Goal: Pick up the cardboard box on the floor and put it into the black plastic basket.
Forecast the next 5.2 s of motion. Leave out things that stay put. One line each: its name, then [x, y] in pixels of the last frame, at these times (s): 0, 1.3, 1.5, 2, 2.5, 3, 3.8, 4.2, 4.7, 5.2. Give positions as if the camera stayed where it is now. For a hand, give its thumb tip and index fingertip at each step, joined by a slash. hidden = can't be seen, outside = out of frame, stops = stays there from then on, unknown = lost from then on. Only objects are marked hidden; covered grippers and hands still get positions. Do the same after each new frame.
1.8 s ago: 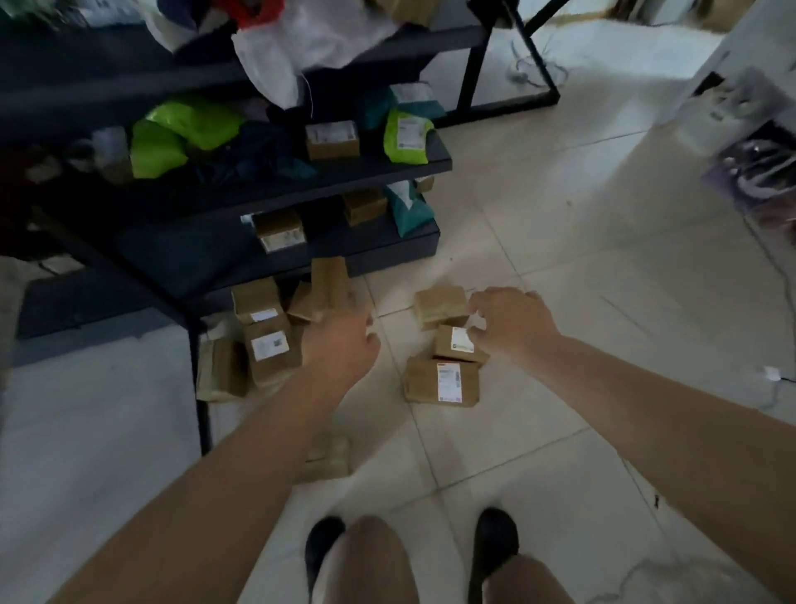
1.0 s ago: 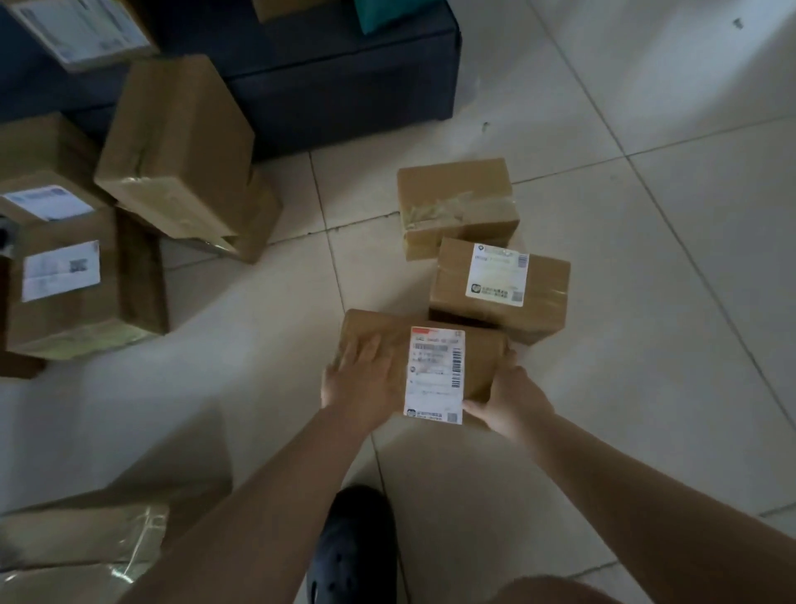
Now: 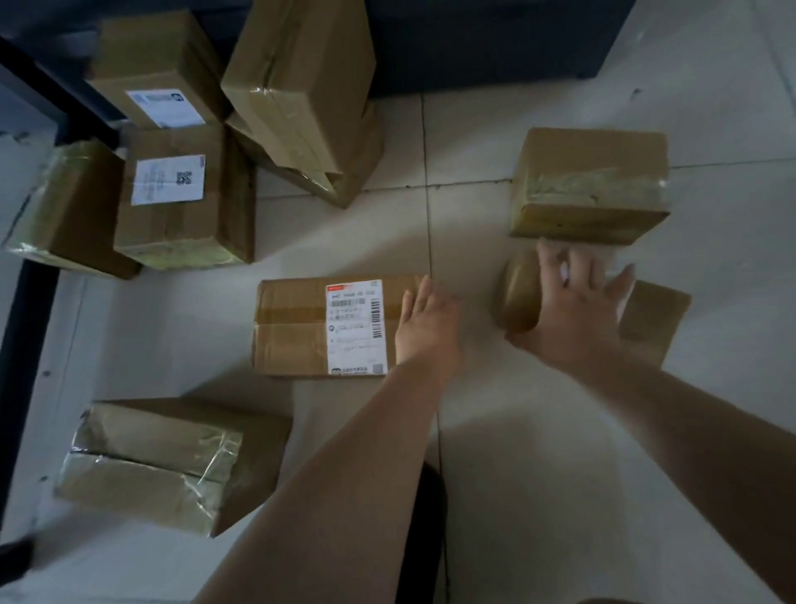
cardboard box with red-cornered label: [338, 326] [324, 326] [324, 326] [324, 326] [324, 326] [324, 326] [326, 328] [316, 350] [429, 155] [529, 178]
cardboard box marked 1-B with torn label: [595, 311] [528, 358] [521, 363] stops
taped cardboard box with yellow-edged label: [591, 184] [593, 183] [553, 197] [475, 218] [496, 220] [491, 221] [536, 210] stops
left hand: [444, 331]/[457, 284] [527, 320]/[519, 285] [475, 263]/[463, 244] [446, 216]/[426, 224] [464, 232]/[433, 208] [468, 259]/[448, 223] [353, 291]/[352, 271] [316, 363]/[306, 380] [389, 208]/[351, 163] [418, 200]/[424, 202]
right hand: [504, 333]/[544, 242] [514, 227]/[545, 162] [497, 243]/[504, 201] [486, 174]/[561, 158] [542, 197]/[568, 187] [545, 221]/[555, 229] [357, 285]/[350, 238] [323, 356]/[356, 304] [459, 180]/[510, 148] [596, 222]/[592, 228]

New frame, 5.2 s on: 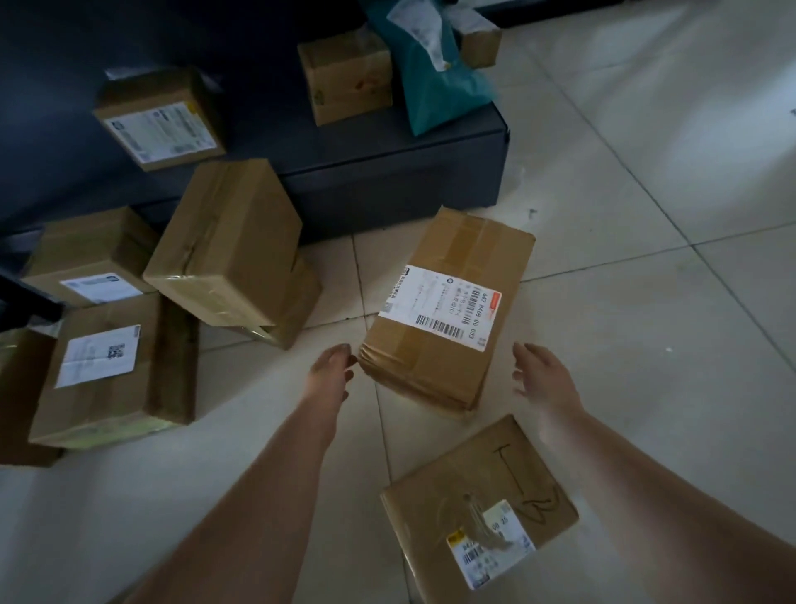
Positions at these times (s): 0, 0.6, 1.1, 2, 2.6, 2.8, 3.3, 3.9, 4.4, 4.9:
cardboard box with red-cornered label: [448, 308] [447, 194] hidden hidden hidden hidden hidden hidden hidden hidden
taped cardboard box with yellow-edged label: [458, 332] [442, 341] hidden hidden hidden hidden hidden hidden hidden hidden
left hand: [346, 346]/[355, 343] [347, 204]/[373, 230] unknown
right hand: [514, 343]/[516, 344] [532, 174]/[483, 211] unknown

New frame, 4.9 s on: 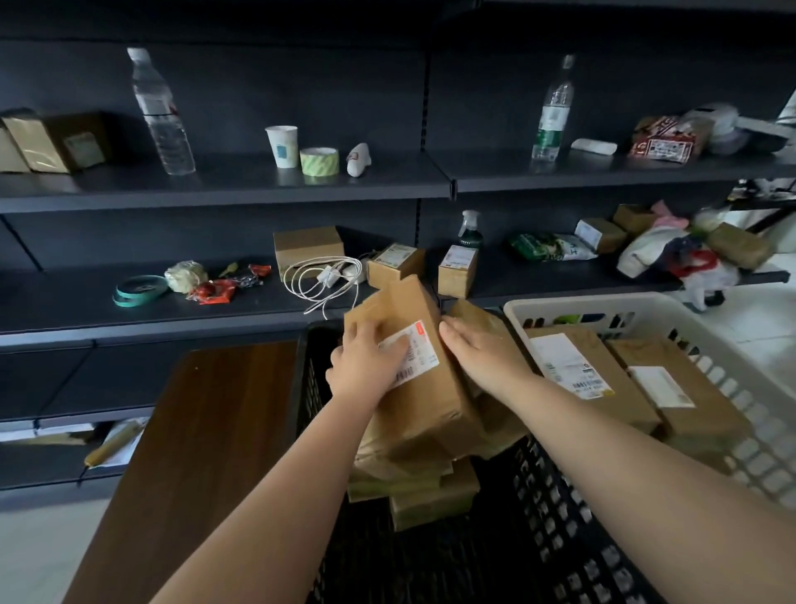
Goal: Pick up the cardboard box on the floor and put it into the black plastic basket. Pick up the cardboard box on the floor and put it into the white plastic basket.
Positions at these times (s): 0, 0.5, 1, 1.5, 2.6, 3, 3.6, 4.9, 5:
cardboard box with red-cornered label: [408, 374] [398, 399] stops
cardboard box marked 1-B with torn label: hidden hidden [743, 556] [743, 556] [743, 556] [743, 556] [743, 556] [748, 538] [740, 530]
taped cardboard box with yellow-edged label: [488, 380] [504, 438] stops
cardboard box marked 1-B with long white label: hidden hidden outside outside outside outside [648, 561] [680, 532] [680, 532]
left hand: [405, 331]/[375, 315] [528, 379]/[516, 347] outside outside [768, 498]/[747, 492] outside [661, 584]/[638, 569] [740, 546]/[721, 529] [735, 543]/[718, 523]
right hand: [438, 318]/[438, 310] [553, 382]/[542, 354] outside outside [787, 488]/[759, 471] outside/[656, 602] [658, 556]/[650, 545] [731, 538]/[759, 532] [726, 532]/[748, 520]

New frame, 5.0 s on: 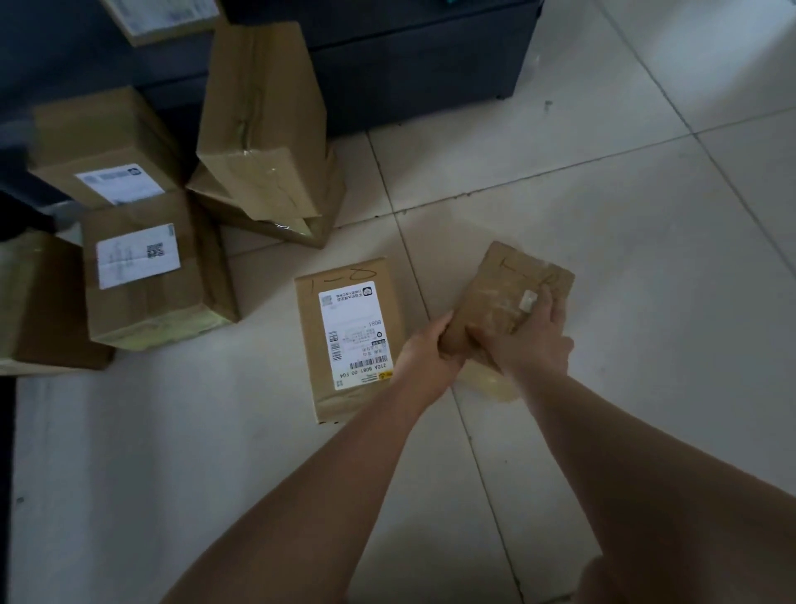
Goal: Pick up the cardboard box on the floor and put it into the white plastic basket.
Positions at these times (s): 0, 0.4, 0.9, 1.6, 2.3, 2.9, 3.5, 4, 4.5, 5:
cardboard box marked 1-B with torn label: [507, 314] [385, 246] [323, 309] hidden hidden hidden hidden hidden hidden hidden
left hand: [467, 351]/[456, 306] [359, 346]/[345, 298] [244, 366]/[245, 361] unknown
right hand: [468, 323]/[541, 286] [365, 292]/[419, 198] [388, 276]/[402, 267] unknown

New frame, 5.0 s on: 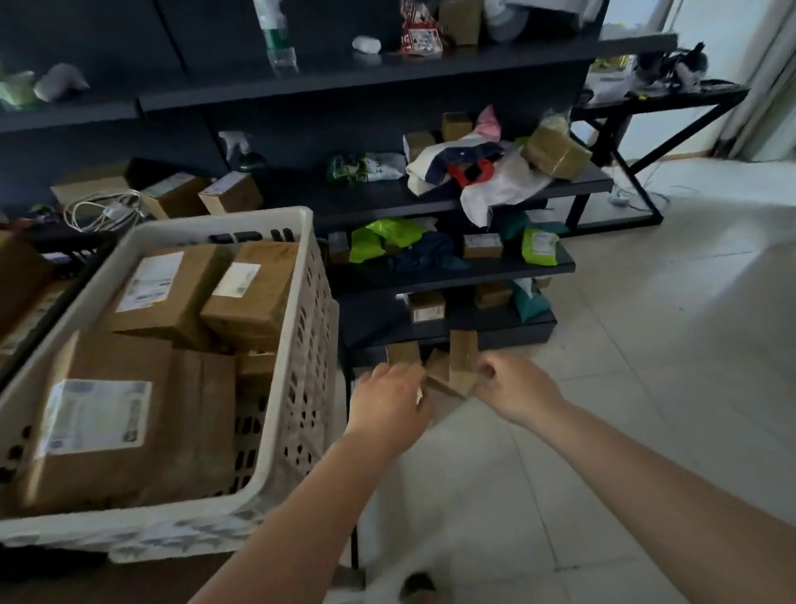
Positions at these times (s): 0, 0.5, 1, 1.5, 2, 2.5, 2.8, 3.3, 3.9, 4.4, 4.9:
large cardboard box with creased label: [463, 359] [463, 359] [462, 355] [442, 370] [428, 387] [414, 396] stops
flat cardboard box with yellow and black label: [438, 370] [438, 370] [438, 370] [438, 370] [438, 370] [451, 371] [454, 373] [466, 387] [459, 388] [469, 385] [469, 386]
left hand: [428, 388]/[425, 373] [433, 324]/[430, 323] [433, 378]/[431, 378] [438, 386]/[436, 387] [430, 397]/[421, 394] [446, 392]/[444, 384] [459, 402]/[455, 399] [464, 395]/[458, 394] [454, 392]/[450, 390] [458, 402]/[460, 395] [457, 399]/[458, 392]
right hand: [469, 383]/[472, 368] [468, 317]/[469, 317] [439, 363]/[465, 344] [451, 377]/[452, 357] [440, 395]/[435, 379] [446, 386]/[443, 366] [456, 382]/[451, 365] [477, 388]/[485, 387] [469, 397]/[473, 386] [465, 416]/[462, 394] [454, 393]/[448, 387]

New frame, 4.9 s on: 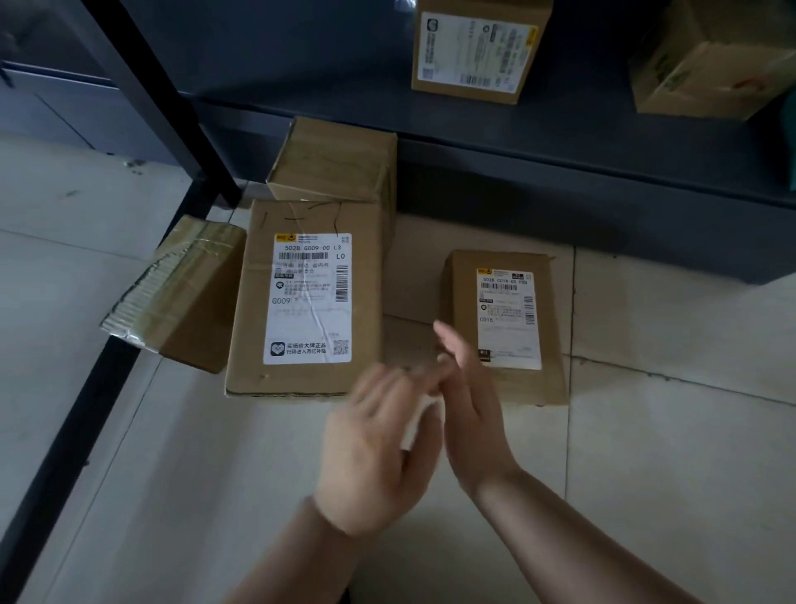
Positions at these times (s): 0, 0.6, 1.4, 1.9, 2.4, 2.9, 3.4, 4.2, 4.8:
large cardboard box with creased label: [307, 299] [399, 454] [422, 489] [422, 489] [422, 489] [422, 489] [433, 495] [305, 313] outside
cardboard box with QR code sticker: [283, 301] [283, 301] [283, 301] [288, 319] [266, 312] [299, 325] [309, 333] [309, 333] [269, 359]
left hand: [431, 395]/[451, 363] [349, 461]/[327, 411] [258, 337]/[220, 314] [277, 352]/[279, 338] [250, 350]/[245, 327] [260, 396]/[251, 385] [430, 532]/[383, 456] [198, 342]/[222, 326] outside
right hand: [435, 355]/[429, 315] [400, 484]/[423, 425] [330, 338]/[371, 308] [281, 407]/[307, 321] [255, 390]/[284, 323] [334, 403]/[317, 355] [454, 520]/[464, 458] [368, 271]/[379, 271] [479, 133]/[437, 197]

